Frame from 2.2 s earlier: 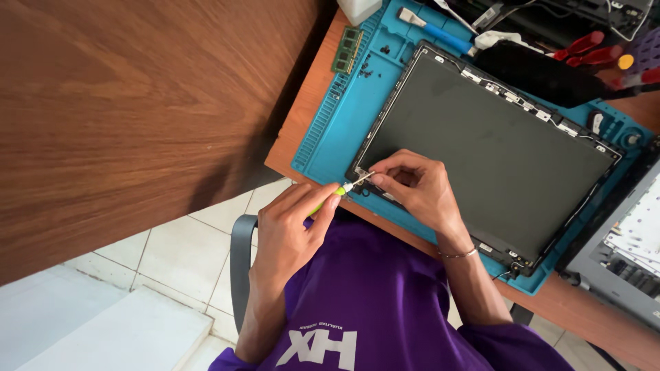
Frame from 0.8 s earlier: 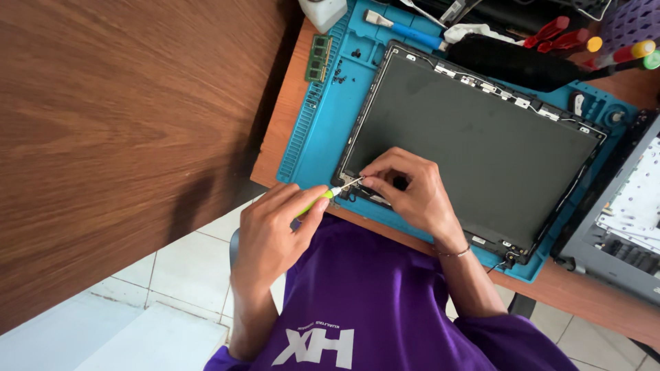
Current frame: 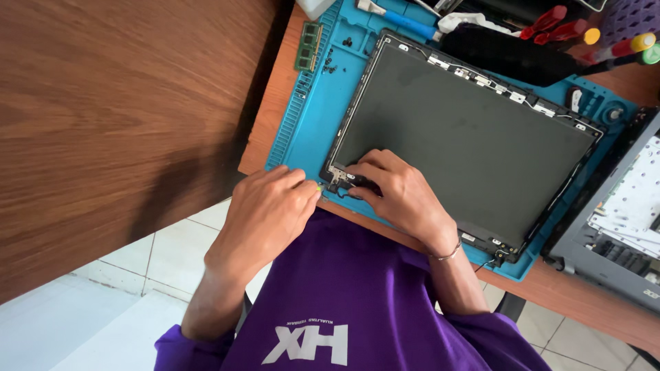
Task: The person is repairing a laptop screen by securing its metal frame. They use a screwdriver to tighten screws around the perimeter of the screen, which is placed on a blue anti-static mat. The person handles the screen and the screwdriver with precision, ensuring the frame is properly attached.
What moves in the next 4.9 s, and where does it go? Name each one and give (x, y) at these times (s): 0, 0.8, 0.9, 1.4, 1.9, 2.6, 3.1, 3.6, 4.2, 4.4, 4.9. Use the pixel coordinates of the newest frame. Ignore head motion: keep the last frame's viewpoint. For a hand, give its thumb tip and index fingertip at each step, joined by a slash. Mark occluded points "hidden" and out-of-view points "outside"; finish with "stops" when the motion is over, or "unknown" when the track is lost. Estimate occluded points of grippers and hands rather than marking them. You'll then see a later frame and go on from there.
left hand: (317, 194)/(302, 202) (320, 199)/(317, 199) (325, 201)/(320, 202) (312, 196)/(308, 205) (315, 195)/(313, 197) (314, 193)/(312, 194) (321, 195)/(323, 195) (319, 195)/(320, 197) (321, 194)/(322, 192) (315, 196)/(315, 197) (314, 192)/(312, 195)

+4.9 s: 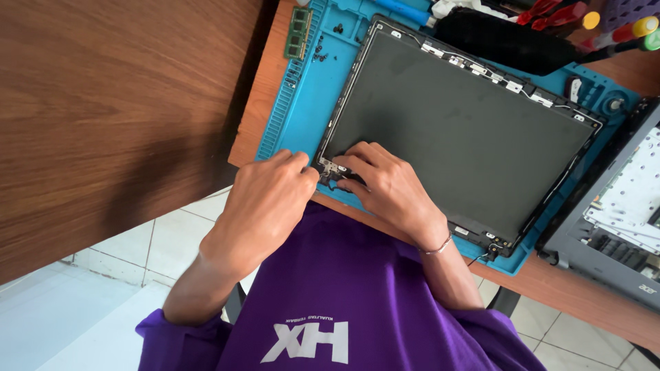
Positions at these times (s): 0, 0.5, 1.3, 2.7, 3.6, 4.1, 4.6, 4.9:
left hand: (302, 184)/(300, 187) (306, 188)/(306, 185) (299, 177)/(297, 183) (306, 172)/(303, 178) (310, 170)/(305, 178) (316, 174)/(309, 178) (313, 172)/(308, 174) (327, 177)/(295, 158)

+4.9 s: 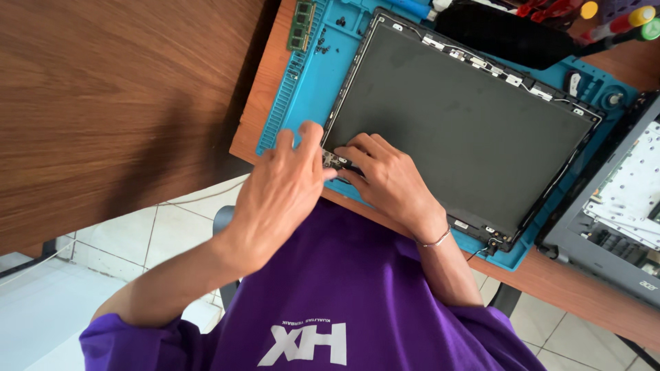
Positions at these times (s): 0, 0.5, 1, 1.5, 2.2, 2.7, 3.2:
yellow-green handled screwdriver: hidden (294, 146) (309, 153) hidden hidden hidden hidden
left hand: (327, 169)/(296, 149) (320, 167)/(294, 152) (305, 160)/(305, 160) (302, 165)/(306, 162) (289, 161)/(290, 161) (293, 164)/(294, 174) (305, 167)/(297, 185)
right hand: (336, 171)/(334, 149) (342, 173)/(341, 153) (345, 173)/(342, 154) (346, 172)/(343, 152) (342, 174)/(342, 154) (345, 172)/(345, 156) (350, 168)/(346, 159)

